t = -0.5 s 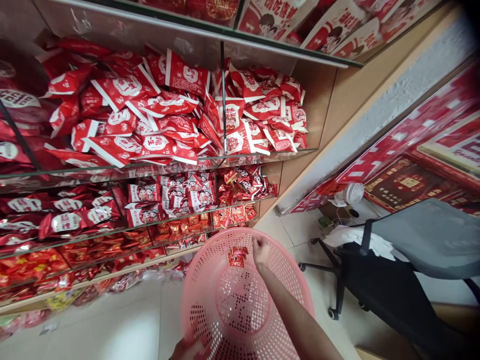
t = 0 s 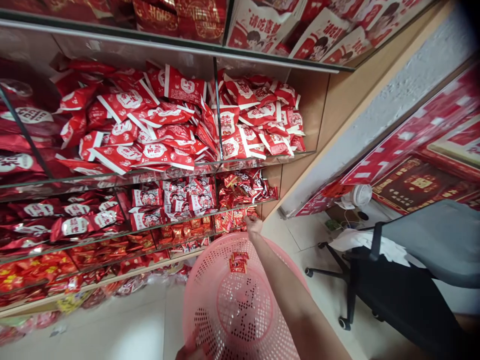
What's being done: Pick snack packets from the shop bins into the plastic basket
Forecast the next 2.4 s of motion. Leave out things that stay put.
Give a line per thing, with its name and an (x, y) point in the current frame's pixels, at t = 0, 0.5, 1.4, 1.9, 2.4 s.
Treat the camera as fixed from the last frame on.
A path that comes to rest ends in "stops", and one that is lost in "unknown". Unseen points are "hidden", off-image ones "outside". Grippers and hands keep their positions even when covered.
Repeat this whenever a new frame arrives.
pink plastic basket: hidden (244, 300) hidden hidden (236, 307)
small red-orange snack packet: hidden (236, 262) hidden hidden (226, 267)
small red-orange snack packet: hidden (248, 224) (240, 256) (234, 256) (228, 256)

